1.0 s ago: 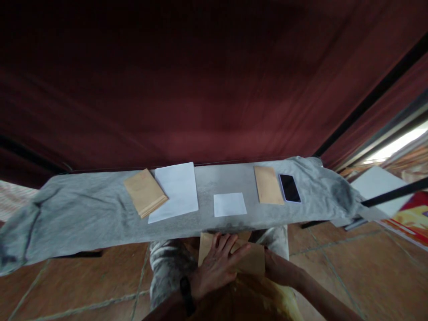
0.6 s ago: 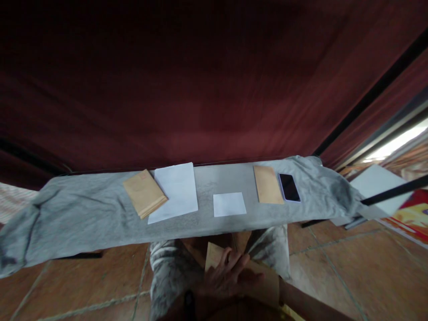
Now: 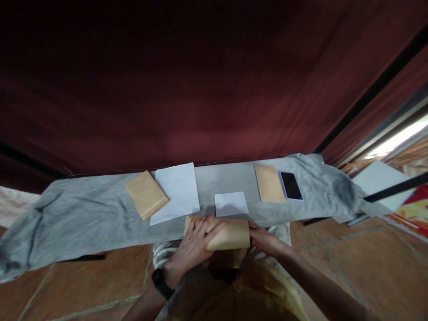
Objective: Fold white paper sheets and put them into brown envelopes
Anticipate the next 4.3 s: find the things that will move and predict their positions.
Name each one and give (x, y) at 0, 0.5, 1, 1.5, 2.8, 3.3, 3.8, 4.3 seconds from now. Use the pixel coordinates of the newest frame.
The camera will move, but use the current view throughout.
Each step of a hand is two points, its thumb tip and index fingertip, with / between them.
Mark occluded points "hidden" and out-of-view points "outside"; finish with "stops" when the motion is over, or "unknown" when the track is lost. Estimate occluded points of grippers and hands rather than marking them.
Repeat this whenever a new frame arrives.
brown envelope: (218, 234) (191, 216) (188, 211) (188, 209) (190, 207) (192, 207) (196, 208) (209, 206)
folded white paper: (231, 203) (230, 204) (230, 204) (245, 190) (232, 197) stops
left hand: (210, 247)/(222, 224) (189, 231)/(191, 204) (185, 227)/(188, 200) (206, 212)/(203, 197) (202, 218)/(199, 190) (204, 217)/(199, 191) (207, 219)/(204, 192) (218, 219)/(217, 190)

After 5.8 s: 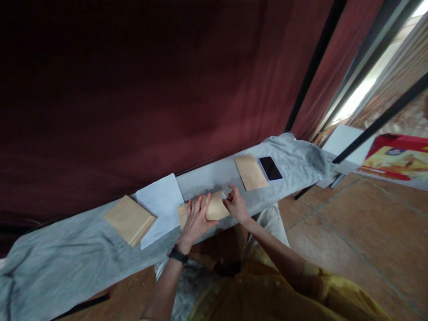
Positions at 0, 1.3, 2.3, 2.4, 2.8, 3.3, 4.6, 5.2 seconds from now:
brown envelope: (205, 210) (213, 194) (210, 194) (210, 193) (211, 197) (209, 192) (209, 193) (210, 196)
left hand: (216, 220)/(210, 194) (216, 213)/(205, 205) (213, 217)/(212, 209) (217, 210)/(216, 200) (218, 188)/(216, 178) (224, 205)/(224, 193) (217, 217)/(223, 211) (217, 219)/(221, 213)

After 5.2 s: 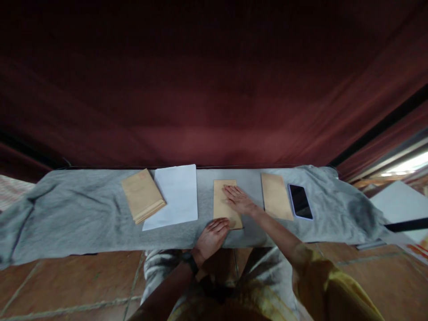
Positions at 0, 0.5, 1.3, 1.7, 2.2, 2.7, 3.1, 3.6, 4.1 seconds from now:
left hand: (226, 232)/(233, 228) (227, 232)/(232, 230) (227, 232)/(232, 228) (229, 227)/(232, 228) (238, 201)/(240, 191) (233, 225)/(237, 214) (224, 227)/(232, 217) (233, 242)/(234, 224) (222, 240)/(219, 223)
right hand: (227, 202)/(222, 191) (227, 217)/(221, 206) (230, 210)/(225, 198) (237, 235)/(230, 223) (238, 231)/(232, 224) (238, 227)/(233, 225) (235, 238)/(228, 227) (233, 245)/(229, 228) (237, 241)/(235, 226)

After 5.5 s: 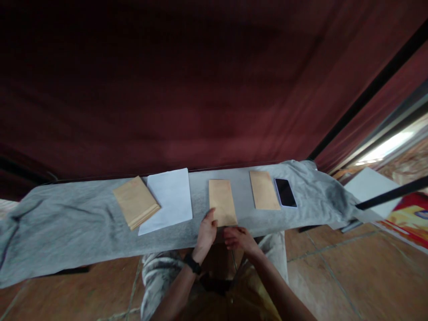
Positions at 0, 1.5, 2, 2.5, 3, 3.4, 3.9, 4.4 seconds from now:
left hand: (215, 221)/(217, 209) (231, 213)/(233, 201) (230, 241)/(231, 221) (230, 243)/(233, 224) (230, 243)/(233, 225) (230, 243)/(233, 224) (227, 244)/(223, 222) (234, 201)/(229, 189)
right hand: (230, 225)/(224, 230) (230, 233)/(224, 223) (233, 221)/(227, 216) (221, 196)/(223, 187) (227, 213)/(226, 201) (232, 234)/(229, 218) (235, 240)/(230, 224) (235, 238)/(230, 223)

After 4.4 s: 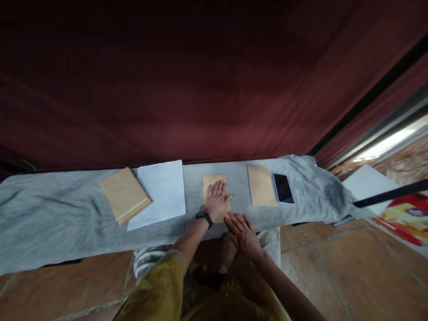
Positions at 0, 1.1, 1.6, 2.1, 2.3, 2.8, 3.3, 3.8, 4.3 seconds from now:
left hand: (230, 197)/(226, 184) (220, 239)/(222, 222) (215, 242)/(218, 222) (215, 242)/(218, 222) (215, 242)/(217, 222) (219, 220)/(220, 207) (228, 197)/(226, 184) (218, 227)/(223, 212) (215, 245)/(222, 223)
right hand: (229, 235)/(225, 220) (219, 228)/(216, 213) (218, 216)/(217, 204) (217, 194)/(221, 185) (216, 205)/(219, 194) (218, 232)/(217, 219) (218, 233)/(215, 219) (221, 234)/(220, 217) (223, 238)/(224, 220)

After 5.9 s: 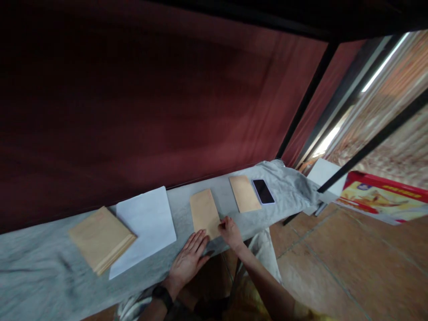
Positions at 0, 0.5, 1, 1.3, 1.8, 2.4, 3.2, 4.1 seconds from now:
brown envelope: (205, 214) (215, 202) (235, 196) (244, 193) stops
white paper sheet: (146, 227) (146, 227) (146, 227) (146, 227) (146, 227) (146, 227) (145, 226) (207, 213)
left hand: (207, 256)/(210, 239) (204, 252)/(208, 234) (207, 254)/(209, 237) (206, 254)/(209, 237) (206, 254)/(209, 237) (191, 240)/(188, 225) (169, 238)/(173, 233) (205, 242)/(200, 229)
right hand: (222, 226)/(220, 225) (228, 216)/(228, 212) unknown

